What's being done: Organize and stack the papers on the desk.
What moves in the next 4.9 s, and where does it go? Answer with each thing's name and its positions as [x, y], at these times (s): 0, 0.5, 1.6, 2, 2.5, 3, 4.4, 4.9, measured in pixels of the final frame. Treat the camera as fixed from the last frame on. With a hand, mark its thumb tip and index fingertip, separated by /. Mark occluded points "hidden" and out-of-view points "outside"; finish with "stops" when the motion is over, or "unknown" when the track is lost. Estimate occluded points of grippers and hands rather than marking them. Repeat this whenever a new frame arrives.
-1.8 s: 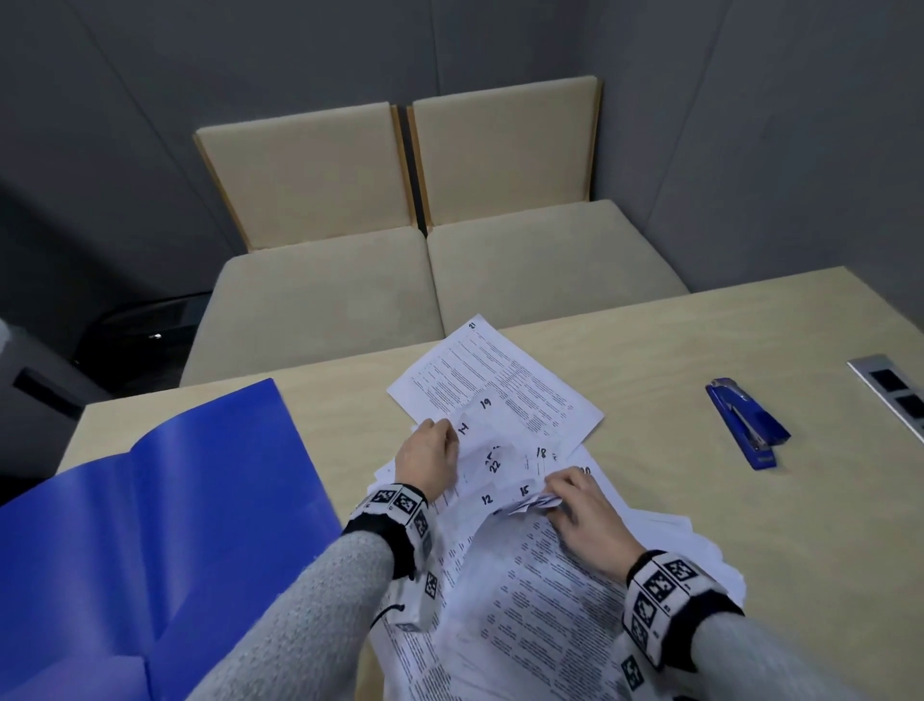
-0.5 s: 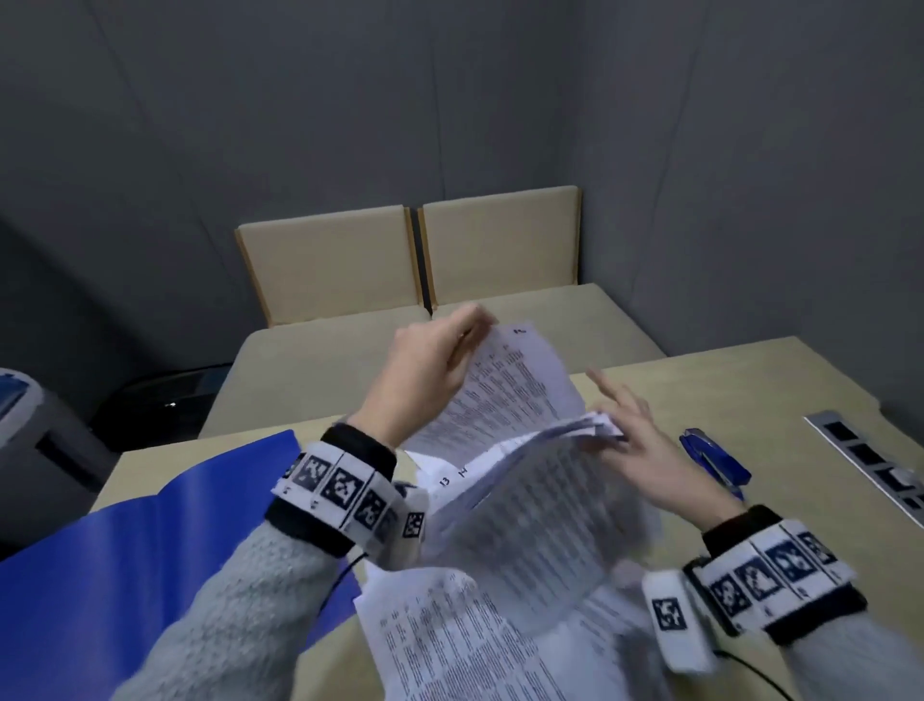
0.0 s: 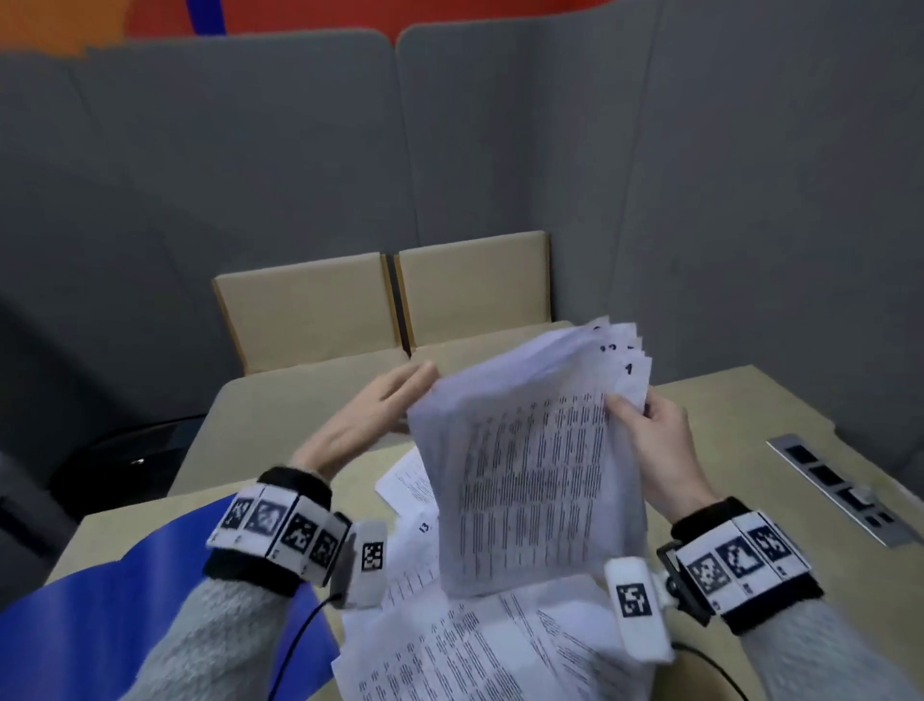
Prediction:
stack of printed pages topped by page 1: [534, 470] [520, 463] [650, 592] [697, 608] [683, 592] stops
printed page numbered 12: [448, 650] [448, 650] [448, 650] [448, 650] [448, 650] [436, 668] [440, 670] [443, 671]
left hand: [440, 360]/[462, 382] [474, 463]/[463, 443] [450, 540]/[444, 532] [455, 602]/[444, 563] [435, 567]/[423, 532] [424, 551]/[423, 557] [437, 546]/[430, 558] [423, 514]/[428, 544]
right hand: [607, 393]/[596, 389] [564, 445]/[598, 407] [716, 560]/[700, 554] [755, 594]/[779, 558] [481, 593]/[497, 540] [477, 565]/[491, 557] [494, 545]/[508, 578] [478, 584]/[474, 578]

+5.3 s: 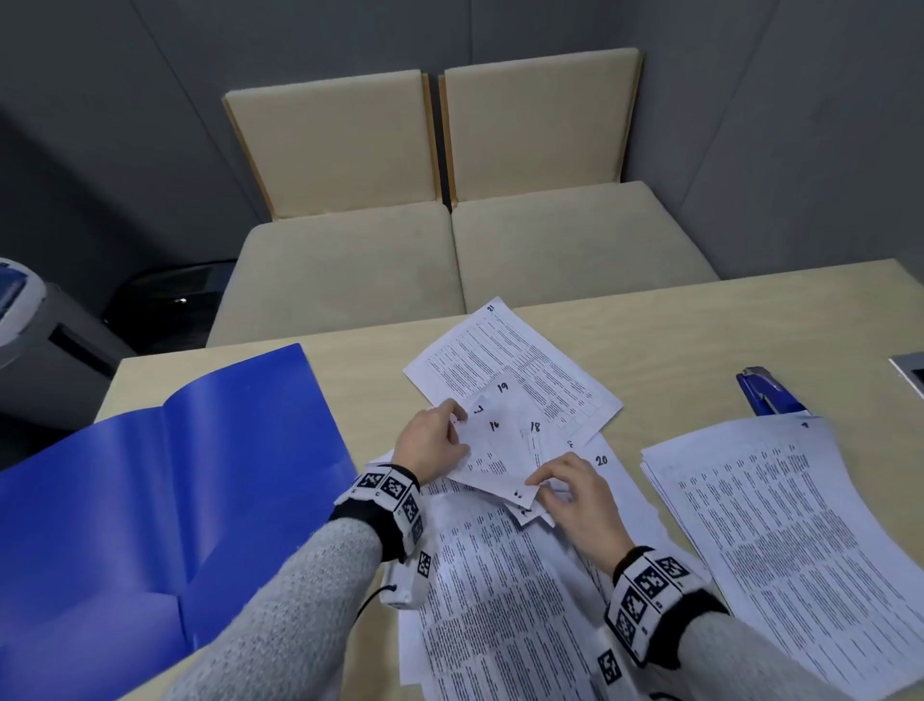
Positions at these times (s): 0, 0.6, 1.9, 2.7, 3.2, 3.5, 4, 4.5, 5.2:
printed pages topped by page 11: [491, 480] [490, 473] [489, 465] [491, 476] [467, 433] [540, 345] [577, 471] [572, 572] [541, 587]
printed page numbered 12: [494, 595] [489, 589] [480, 567] [491, 583] [494, 661] stops
printed pages numbered 13 and 14: hidden hidden [468, 418] [485, 416] [442, 307] [400, 172] [420, 345] [468, 502] [497, 490]
left hand: [462, 447]/[468, 428] [467, 459]/[470, 454] [463, 423]/[461, 437] [464, 415]/[472, 408] [395, 259]/[411, 244] [249, 113]/[285, 70] [378, 262]/[381, 281] [468, 422]/[463, 450] [526, 459]/[519, 473]
right hand: [538, 491]/[527, 489] [533, 484]/[526, 480] [520, 489]/[522, 485] [530, 475]/[536, 471] [551, 406]/[550, 408] [658, 271]/[651, 273] [646, 304]/[639, 316] [605, 466]/[603, 477] [535, 488]/[552, 499]

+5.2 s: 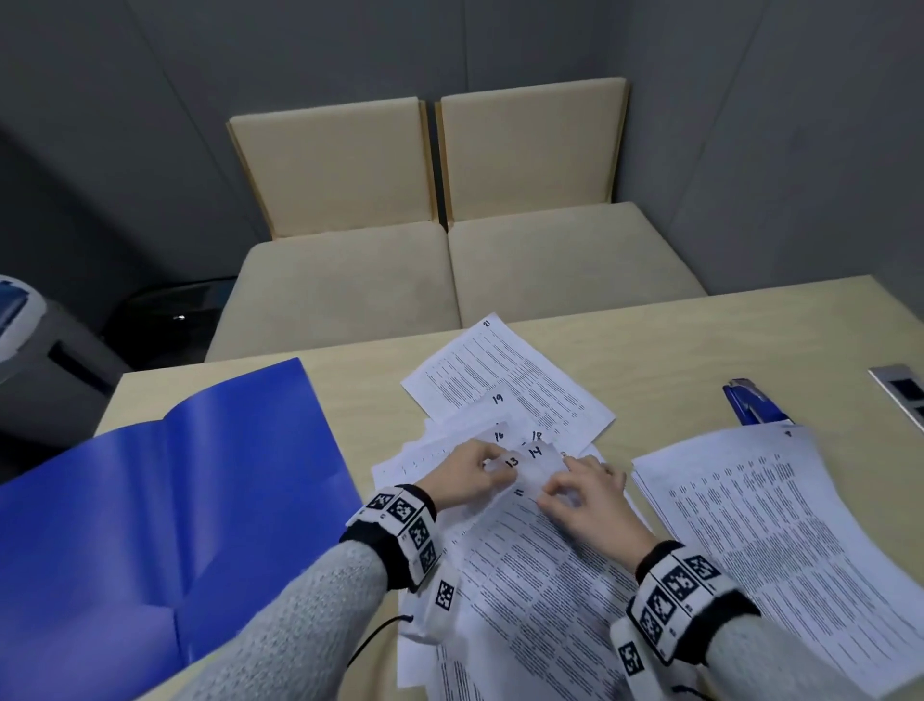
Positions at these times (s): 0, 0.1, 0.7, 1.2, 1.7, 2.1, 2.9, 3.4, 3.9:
printed pages topped by page 11: [534, 593] [548, 597] [581, 640] [597, 614] [564, 613] [593, 637] [562, 594] [567, 607] [565, 605]
printed page numbered 12: [450, 672] [450, 672] [470, 652] [444, 558] [435, 506] [387, 387] [522, 490] [569, 485] hidden
printed pages numbered 13 and 14: [491, 499] [500, 494] [506, 529] [531, 493] [506, 500] [506, 500] [539, 480] [560, 467] [568, 465]
left hand: [519, 468]/[512, 482] [516, 444]/[509, 474] [458, 524]/[461, 507] [405, 454]/[404, 457] [368, 413]/[388, 414] [250, 308]/[262, 302] [455, 490]/[473, 489] [543, 462]/[549, 441] [558, 477]/[558, 473]
right hand: [527, 496]/[544, 506] [546, 495]/[557, 507] [594, 564]/[591, 568] [604, 514]/[609, 522] [588, 510]/[590, 517] [618, 512]/[616, 512] [592, 495]/[593, 497] [586, 511]/[589, 506] [580, 509]/[583, 505]

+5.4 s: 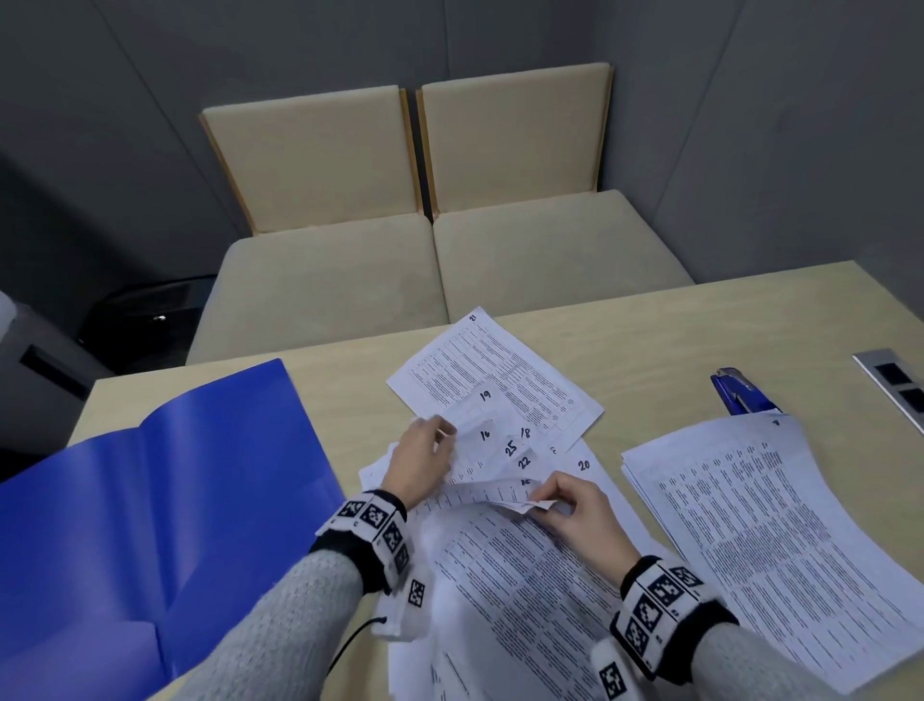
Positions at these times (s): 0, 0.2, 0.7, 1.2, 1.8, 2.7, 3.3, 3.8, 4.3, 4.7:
printed pages topped by page 11: [527, 600] [528, 596] [526, 588] [537, 577] [529, 562] [532, 570] [553, 535] [552, 549] [553, 582] [538, 572]
printed page numbered 16: [455, 455] [457, 452] [431, 448] [428, 306] [471, 486] hidden hidden hidden hidden hidden
printed page numbered 17: hidden hidden hidden [450, 435] [450, 435] [458, 441] [471, 322] [487, 454] [502, 462] [507, 460]
printed pages numbered 18 and 19: hidden hidden hidden hidden hidden hidden [435, 592] [435, 592] [440, 552] [437, 497]
left hand: [456, 435]/[456, 441] [453, 458]/[450, 452] [400, 422]/[409, 414] [304, 290]/[329, 265] [502, 450]/[493, 468] [450, 413]/[453, 399] [368, 267]/[399, 258] [503, 400]/[509, 428] [462, 447]/[455, 438] [438, 427]/[436, 432]
right hand: [524, 508]/[537, 508] [530, 510]/[543, 508] [540, 498]/[549, 497] [577, 490]/[584, 472] [545, 465]/[549, 460] [562, 474]/[559, 464] [601, 431]/[589, 411] [562, 440]/[572, 454] [573, 491]/[556, 487] [566, 480]/[554, 478]

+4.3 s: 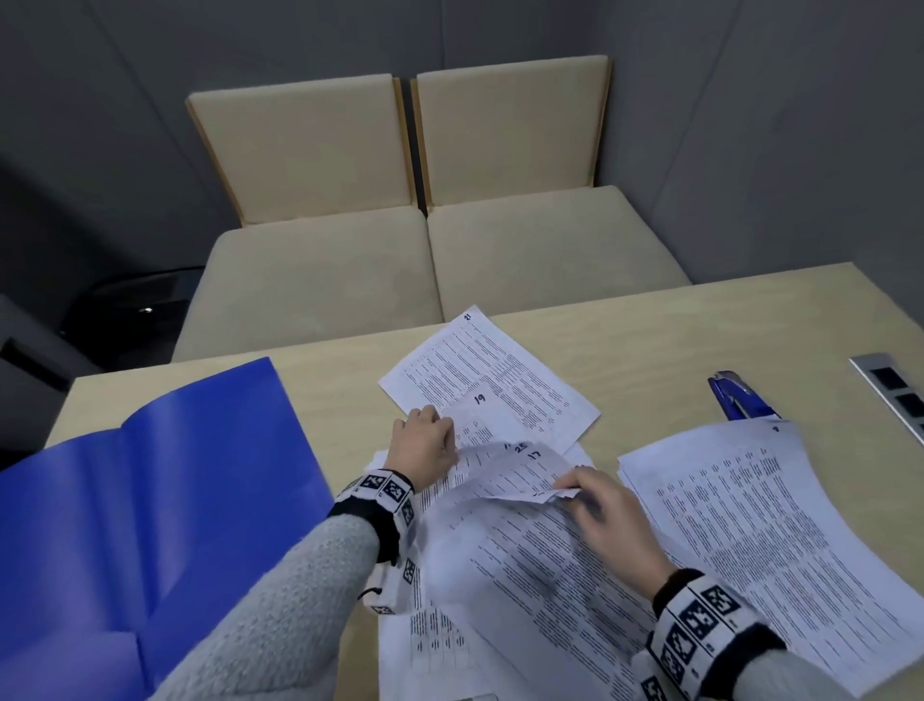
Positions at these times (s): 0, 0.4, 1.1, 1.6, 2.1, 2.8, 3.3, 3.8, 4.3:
printed pages topped by page 11: [549, 593] [534, 583] [540, 599] [547, 566] [554, 588] [544, 598] [556, 612] [541, 594] [540, 585]
printed page numbered 17: [498, 470] [503, 468] [510, 477] [529, 458] [532, 457] hidden hidden hidden hidden
printed pages numbered 18 and 19: [433, 564] [431, 507] [437, 418] [509, 309] [474, 438] [504, 495] hidden hidden hidden
printed page numbered 20: hidden hidden hidden hidden hidden hidden [542, 478] [522, 457] [522, 439]
left hand: [456, 451]/[449, 441] [432, 430]/[430, 435] [390, 355]/[379, 362] [390, 199]/[389, 191] [457, 397]/[449, 402] [472, 422]/[470, 443] [471, 464]/[461, 463] [500, 441]/[498, 454] [470, 436]/[485, 432]
right hand: [570, 499]/[553, 495] [563, 487]/[551, 487] [570, 501]/[555, 498] [598, 464]/[591, 462] [574, 476]/[580, 479] [587, 495]/[575, 478] [582, 524]/[575, 507] [585, 502]/[567, 493] [579, 492]/[560, 482]

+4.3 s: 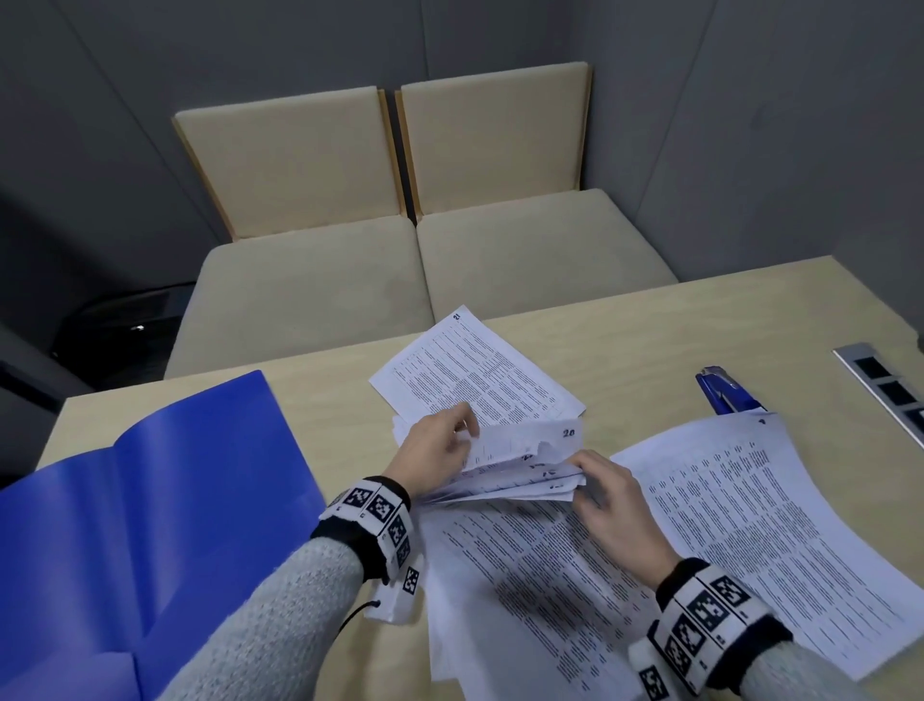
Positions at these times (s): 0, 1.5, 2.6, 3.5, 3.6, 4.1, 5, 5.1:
printed pages topped by page 11: [534, 585] [490, 522] [489, 546] [487, 489] [485, 494] [511, 547] [514, 565] [516, 560]
printed page numbered 21: [476, 380] [510, 380] [427, 327] hidden hidden hidden hidden hidden
printed page numbered 20: [513, 441] [454, 424] [407, 349] hidden hidden hidden hidden hidden
printed page numbered 22: hidden hidden hidden hidden hidden [390, 452] [462, 462] [449, 449]
left hand: [462, 440]/[476, 436] [421, 384]/[419, 383] [357, 278]/[356, 266] [373, 277]/[353, 288] [391, 347]/[367, 356] [434, 516]/[435, 485] [433, 453]/[410, 454] [426, 432]/[409, 437]
right hand: [569, 491]/[551, 482] [526, 477]/[518, 468] [525, 476]/[516, 451] [544, 323]/[531, 314] [548, 355]/[537, 354] [551, 489]/[564, 444] [555, 499]/[561, 494] [553, 495]/[563, 486]

